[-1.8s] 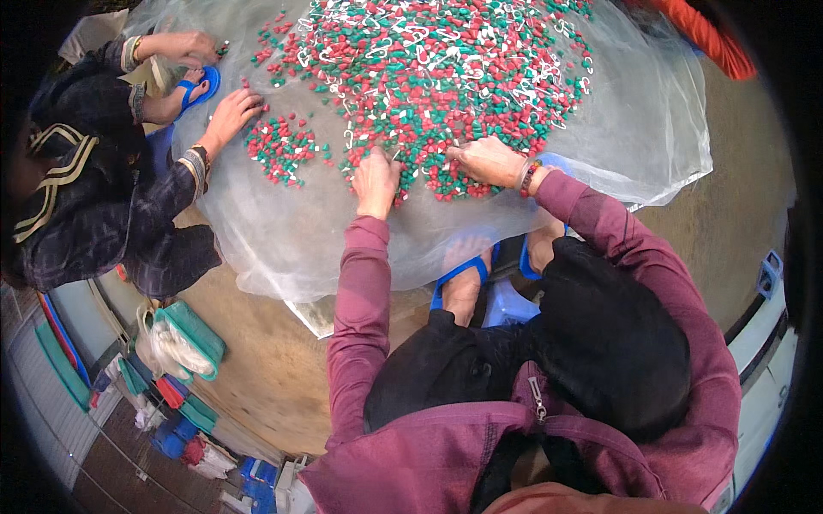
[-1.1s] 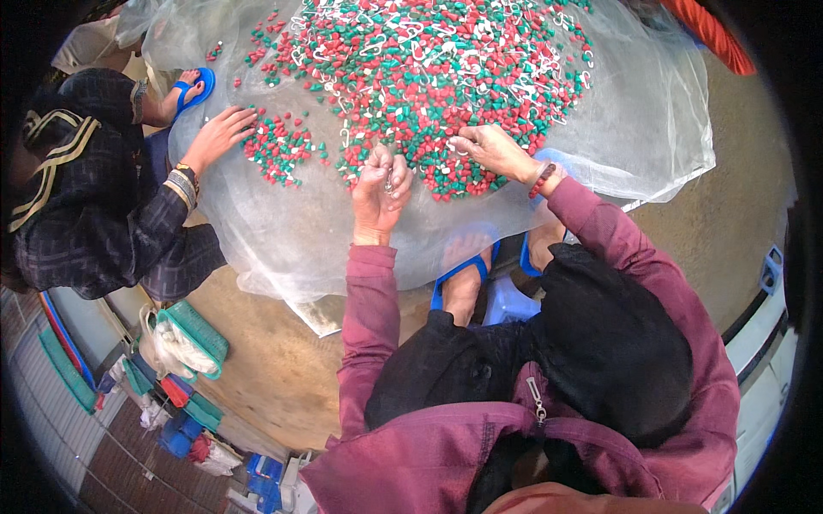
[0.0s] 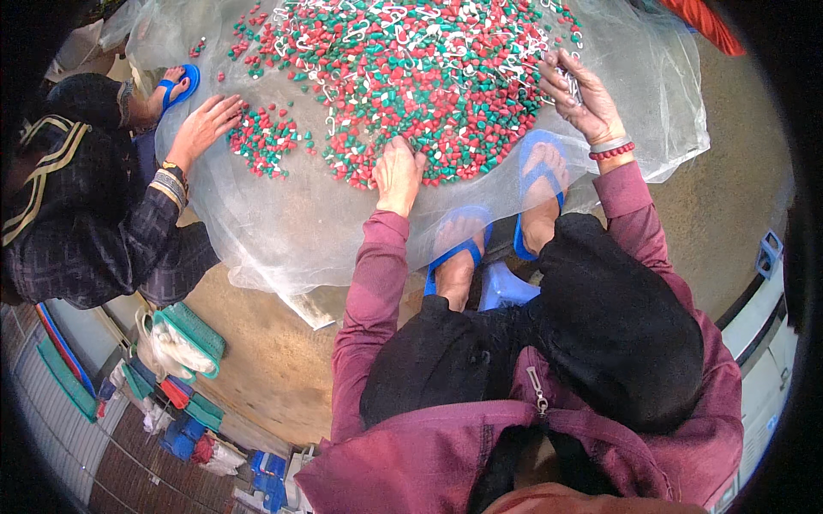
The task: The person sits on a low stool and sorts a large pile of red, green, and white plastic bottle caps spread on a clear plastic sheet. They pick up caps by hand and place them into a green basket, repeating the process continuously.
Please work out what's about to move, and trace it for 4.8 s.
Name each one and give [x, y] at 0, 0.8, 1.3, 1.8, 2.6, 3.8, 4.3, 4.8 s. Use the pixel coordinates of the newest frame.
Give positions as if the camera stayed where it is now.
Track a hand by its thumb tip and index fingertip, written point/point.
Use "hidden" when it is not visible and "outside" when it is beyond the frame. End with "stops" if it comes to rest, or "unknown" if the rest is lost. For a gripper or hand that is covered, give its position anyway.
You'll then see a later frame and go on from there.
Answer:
bunch of white hooks: hidden [366, 165] hidden hidden [448, 119] [412, 104] [425, 118] [444, 145]
bunch of white hooks: [570, 85] hidden hidden [491, 140] [493, 130] [514, 129] [500, 123] [494, 135]
left hand: [418, 154]/[406, 150] [331, 156]/[349, 162] [405, 132]/[404, 124] [454, 121]/[455, 108] [438, 122]/[432, 116] [443, 98]/[439, 91] [446, 112]/[443, 105] [446, 147]/[439, 141]
right hand: [565, 53]/[551, 63] [468, 120]/[476, 112] [476, 118]/[474, 117] [464, 127]/[464, 145] [469, 112]/[477, 132] [503, 99]/[481, 112] [476, 99]/[472, 111] [472, 112]/[462, 123]

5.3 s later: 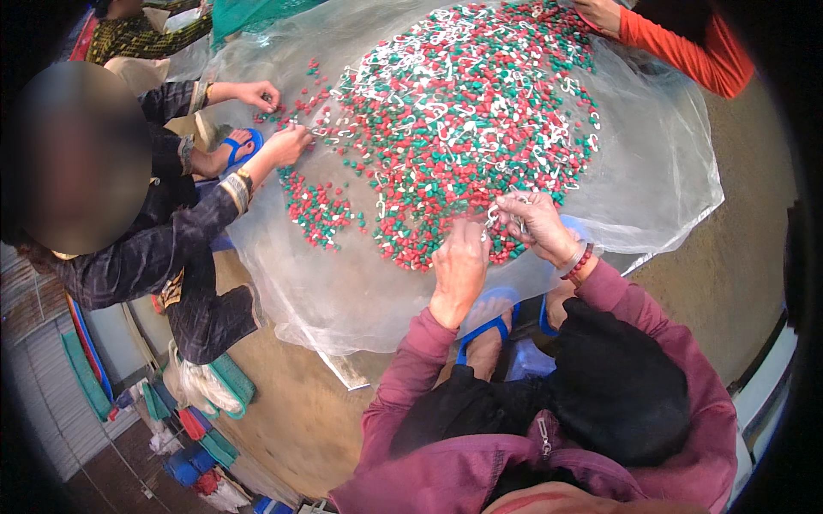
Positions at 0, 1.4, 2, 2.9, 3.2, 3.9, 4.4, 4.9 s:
bunch of white hooks: [487, 226] [482, 216] [476, 227] [463, 228] [466, 231] [470, 238] [479, 220] hidden
bunch of white hooks: [517, 222] [531, 207] [524, 209] [518, 219] [516, 222] [534, 212] [485, 217] hidden
left hand: [484, 236]/[479, 229] [480, 217]/[472, 216] [480, 222]/[472, 220] [457, 224]/[458, 212] [491, 225]/[489, 215] [455, 225]/[478, 209] [466, 195]/[484, 187] outside
right hand: [500, 197]/[499, 211] [512, 179]/[506, 194] [504, 181]/[499, 196] [492, 224]/[494, 236] [507, 194]/[504, 203] [522, 182]/[523, 206] [505, 232]/[493, 202] [563, 176]/[559, 151]

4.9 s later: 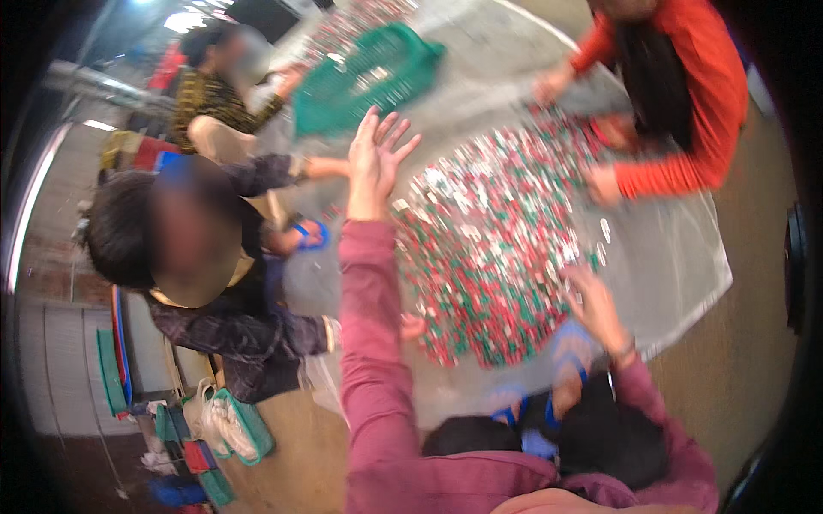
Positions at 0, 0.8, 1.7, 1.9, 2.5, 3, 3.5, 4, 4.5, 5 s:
bunch of white hooks: hidden hidden hidden hidden [538, 311] [559, 305] [546, 309] [536, 312] [527, 315] [526, 320]
left hand: [374, 114]/[373, 109] [500, 327]/[508, 320] [503, 322]/[496, 319] [478, 320]/[475, 318] [507, 323]/[505, 313] [434, 313]/[436, 322] [504, 328]/[513, 330] [466, 333]/[461, 321] [465, 332]/[456, 330] [424, 330]/[427, 333]
right hand: [564, 291]/[562, 270] [554, 329]/[555, 304] [535, 311]/[524, 296] [530, 317]/[522, 305] [540, 313]/[545, 313] [565, 317]/[573, 309] [529, 343]/[533, 337] [520, 335]/[526, 330] [524, 324]/[528, 319] [529, 315]/[521, 311]

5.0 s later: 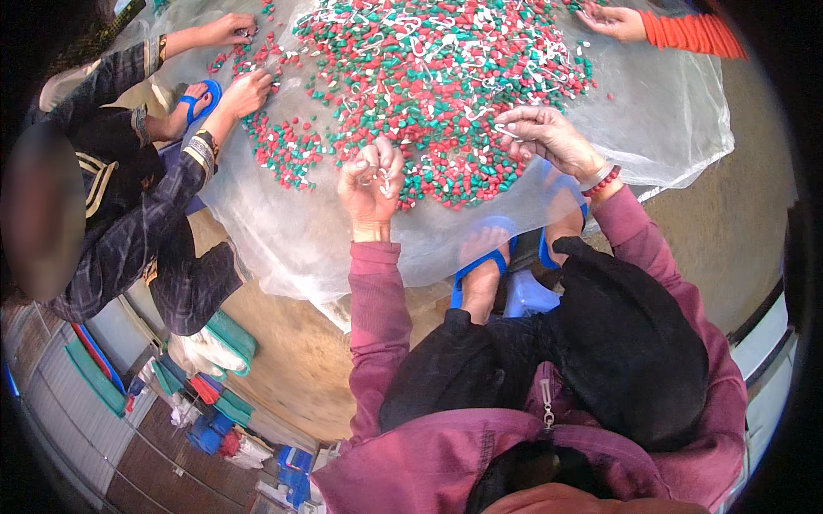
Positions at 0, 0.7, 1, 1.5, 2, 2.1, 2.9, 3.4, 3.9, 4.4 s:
bunch of white hooks: [508, 132] [485, 119] [476, 114] [563, 124] [557, 127] [556, 128] [547, 134] [489, 165] [487, 134] [500, 123]
bunch of white hooks: [382, 181] [402, 166] [409, 160] [418, 153] [374, 130] [377, 135] [392, 156] [434, 145] [448, 146] hidden
left hand: [362, 162]/[367, 166] [434, 164]/[423, 156] [398, 151]/[386, 158] [429, 158]/[425, 159] [353, 123]/[366, 111] [346, 94]/[357, 96] [401, 152]/[398, 144] [431, 152]/[430, 152] [439, 148]/[441, 160] [413, 125]/[419, 133]
right hand: [512, 125]/[498, 121] [488, 118]/[478, 99] [481, 121]/[490, 126] [565, 116]/[568, 123] [501, 107]/[508, 108] [487, 114]/[495, 108] [537, 105]/[535, 131] [467, 131]/[455, 149] [468, 119]/[470, 132] [483, 101]/[479, 109]

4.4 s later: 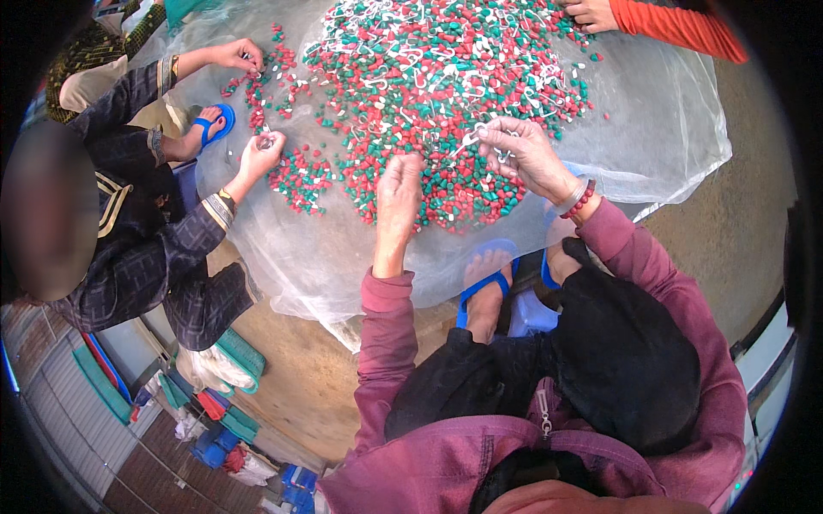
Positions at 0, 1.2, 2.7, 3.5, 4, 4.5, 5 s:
bunch of white hooks: [499, 152] [541, 142] [499, 159] [502, 189] [536, 141] [543, 145] [551, 149]
left hand: [417, 156]/[423, 163] [446, 170]/[436, 168] [447, 176]/[444, 166] [394, 171]/[409, 193] [484, 191]/[482, 178] [443, 183]/[433, 183] [480, 195]/[472, 193]
right hand: [482, 132]/[479, 139] [530, 123]/[519, 126] [489, 157]/[494, 162] [491, 171]/[500, 184] [530, 119]/[514, 116] [494, 148]/[494, 142] [546, 127]/[544, 140]

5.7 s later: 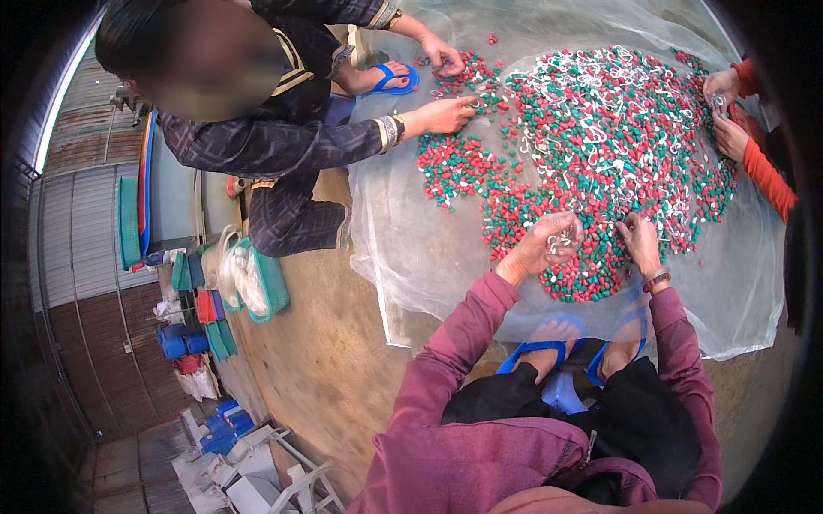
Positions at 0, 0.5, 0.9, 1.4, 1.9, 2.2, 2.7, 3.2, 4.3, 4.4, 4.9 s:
bunch of white hooks: [640, 251] [629, 242] [657, 260] [621, 246] [643, 274] [656, 272] hidden hidden [643, 270] [646, 265] hidden
bunch of white hooks: [558, 242] [575, 220] [566, 220] [553, 221] hidden hidden hidden hidden [489, 209] [490, 208] [494, 202]
left hand: [566, 217]/[577, 234] [597, 229]/[598, 226] [596, 229]/[594, 224] [553, 205]/[562, 202] [575, 233]/[575, 236] [575, 237]/[571, 231] [568, 237]/[567, 226] [519, 209]/[515, 192] [508, 214]/[504, 210] [501, 207]/[499, 208] [488, 186]/[498, 184]
right hand: [617, 223]/[625, 223] [625, 250]/[630, 256] [647, 246]/[645, 246] [630, 240]/[624, 242] [638, 258]/[635, 257] [653, 251]/[642, 259] [619, 251]/[622, 243] [621, 248]/[625, 246] [654, 254]/[645, 260] [647, 249]/[643, 254] [576, 230]/[572, 221]

